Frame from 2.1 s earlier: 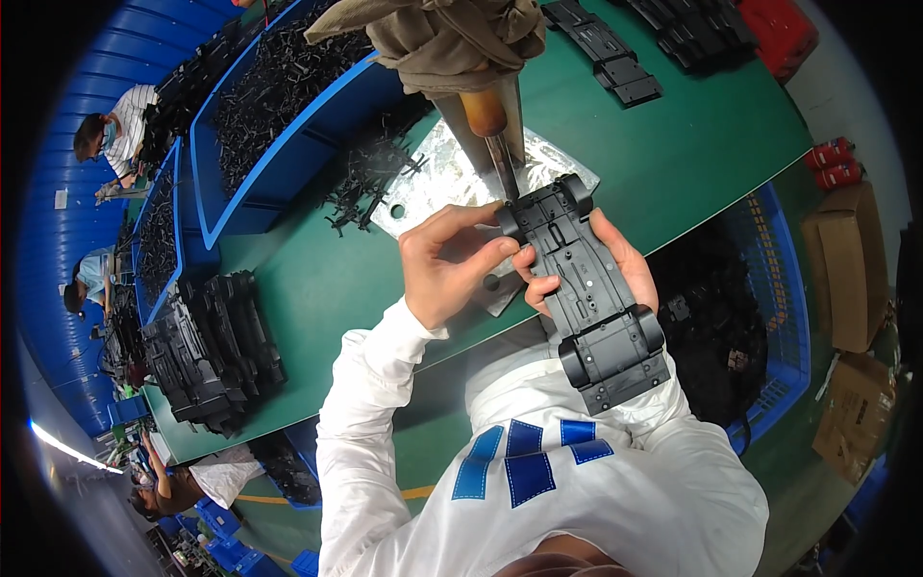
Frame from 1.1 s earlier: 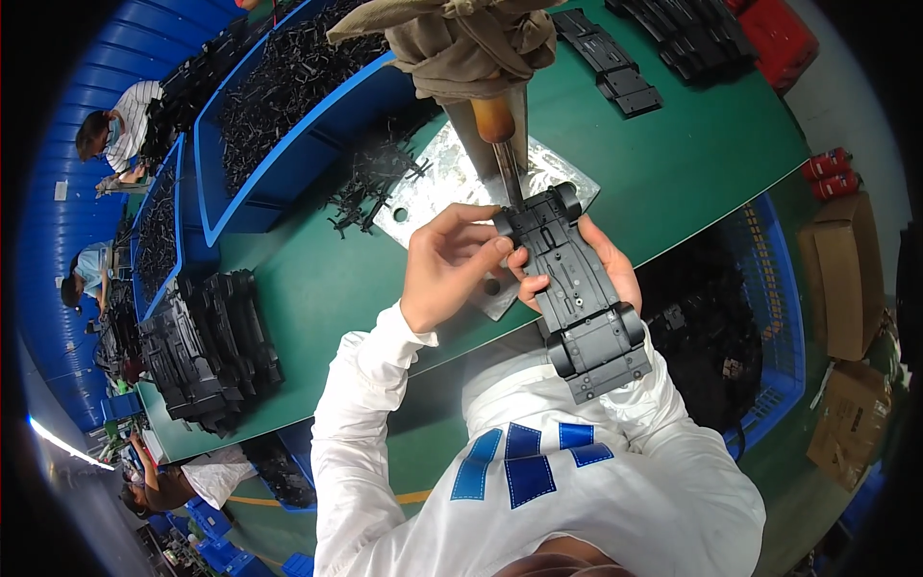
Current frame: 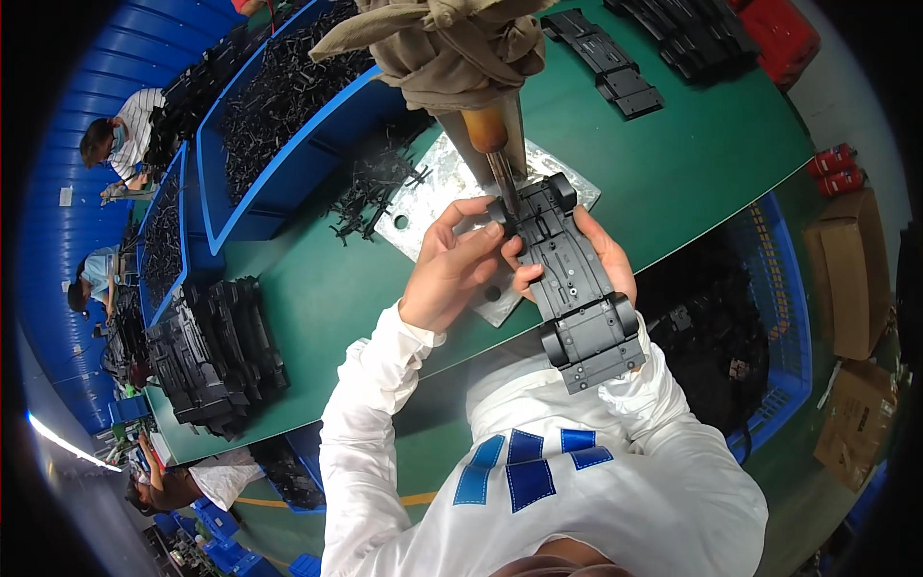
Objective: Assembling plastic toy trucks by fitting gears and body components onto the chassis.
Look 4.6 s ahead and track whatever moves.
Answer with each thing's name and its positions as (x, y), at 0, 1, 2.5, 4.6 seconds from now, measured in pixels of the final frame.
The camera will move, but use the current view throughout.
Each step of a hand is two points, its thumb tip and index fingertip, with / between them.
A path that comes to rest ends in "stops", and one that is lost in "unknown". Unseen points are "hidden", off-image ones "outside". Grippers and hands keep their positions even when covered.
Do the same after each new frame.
left hand: (493, 229)/(494, 205) (488, 223)/(492, 199) (487, 218)/(489, 195) (486, 210)/(489, 194)

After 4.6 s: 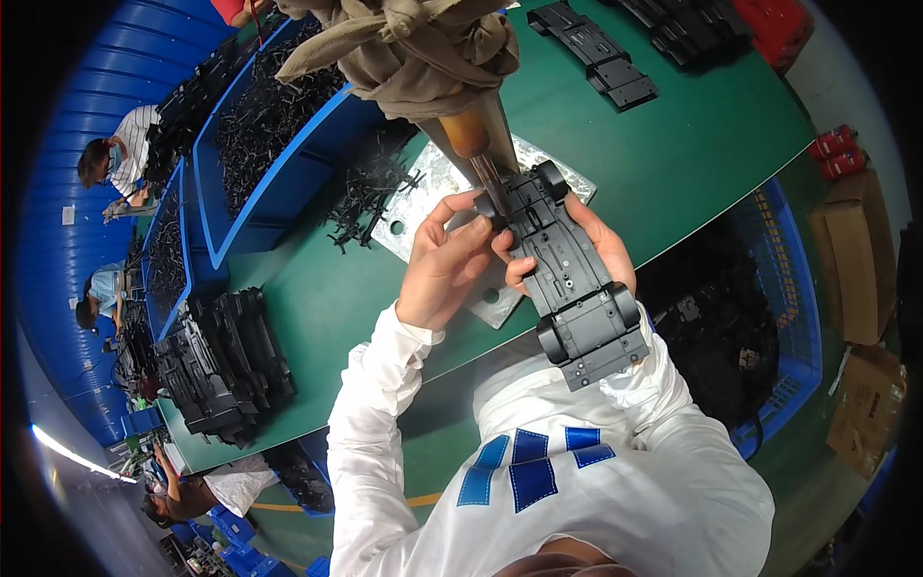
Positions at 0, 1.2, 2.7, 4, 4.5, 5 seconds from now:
black plastic toy truck chassis: (562, 270) (565, 269) (565, 269) (545, 285) (538, 283) (533, 283)
left hand: (479, 213)/(482, 195) (479, 220)/(484, 197) (482, 225)/(485, 204) (467, 231)/(464, 225) (460, 231)/(458, 224) (455, 222)/(453, 218)
right hand: (569, 195)/(517, 194) (570, 193)/(518, 195) (569, 198)/(518, 200) (554, 213)/(501, 225) (545, 222)/(518, 229) (538, 224)/(512, 231)

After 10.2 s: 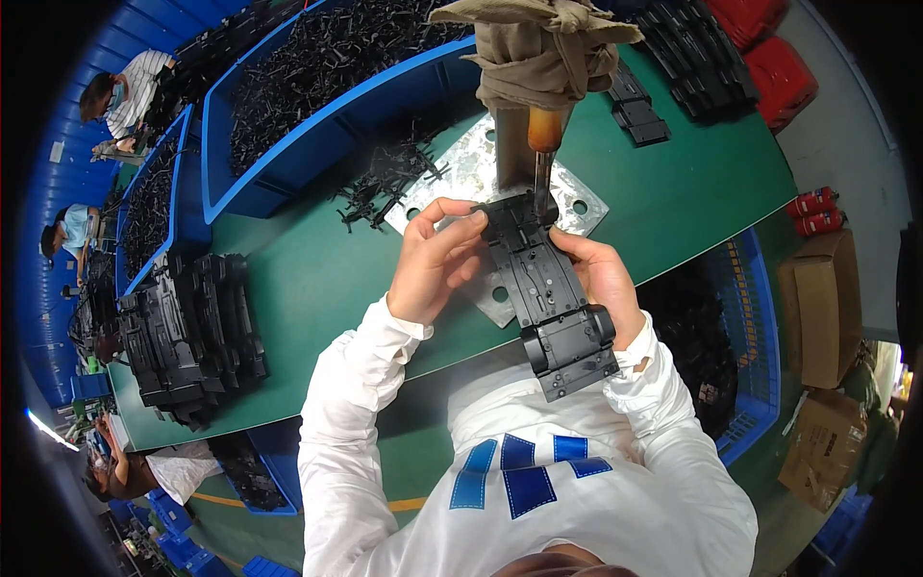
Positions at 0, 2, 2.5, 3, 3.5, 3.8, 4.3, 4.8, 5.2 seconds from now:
black plastic toy truck chassis: (542, 287) (544, 286) (544, 285) (545, 286) (545, 286) (543, 287) (558, 326) (568, 413) (586, 508)
right hand: (558, 230)/(529, 238) (558, 229)/(529, 239) (559, 230)/(529, 237) (557, 231)/(530, 236) (559, 230)/(533, 235) (557, 231)/(532, 240) (574, 270)/(540, 279) (608, 394)/(569, 377) (623, 492)/(609, 487)

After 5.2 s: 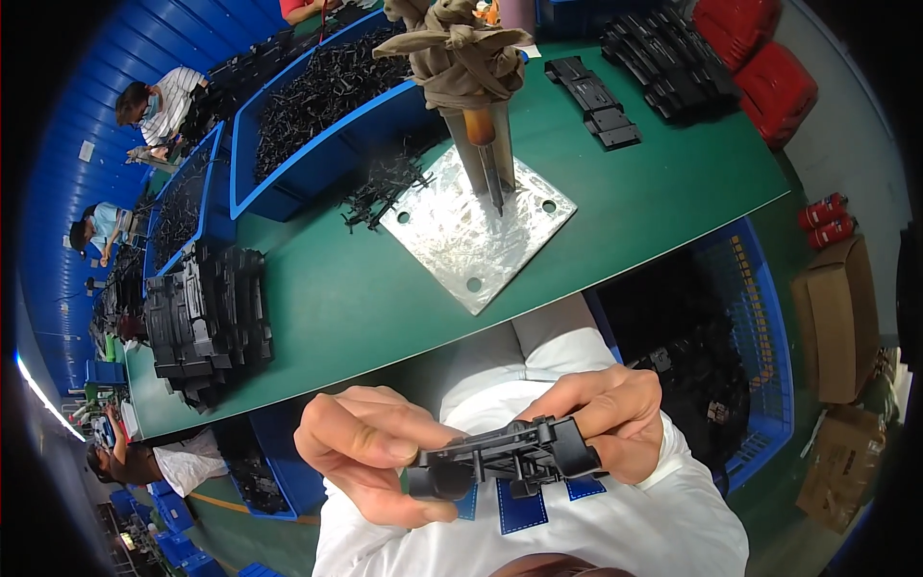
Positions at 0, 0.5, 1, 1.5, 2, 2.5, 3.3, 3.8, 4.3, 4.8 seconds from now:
black plastic toy truck chassis: (508, 456) (521, 469) (525, 467) (531, 378) (511, 421) (516, 436) (510, 427) (519, 415) (507, 394) (530, 411)
left hand: (454, 515)/(388, 439) (472, 524)/(409, 458) (472, 522)/(427, 458) (465, 385)/(421, 327) (456, 483)/(394, 392) (463, 500)/(400, 415) (459, 494)/(400, 399) (463, 463)/(417, 399) (450, 442)/(399, 374) (462, 472)/(410, 387)
right hand: (562, 456)/(536, 439) (577, 463)/(553, 453) (584, 462)/(564, 451) (574, 362)/(535, 339) (564, 426)/(533, 402) (570, 437)/(546, 422) (568, 432)/(541, 411) (566, 420)/(544, 404) (555, 397)/(527, 373) (587, 412)/(556, 399)

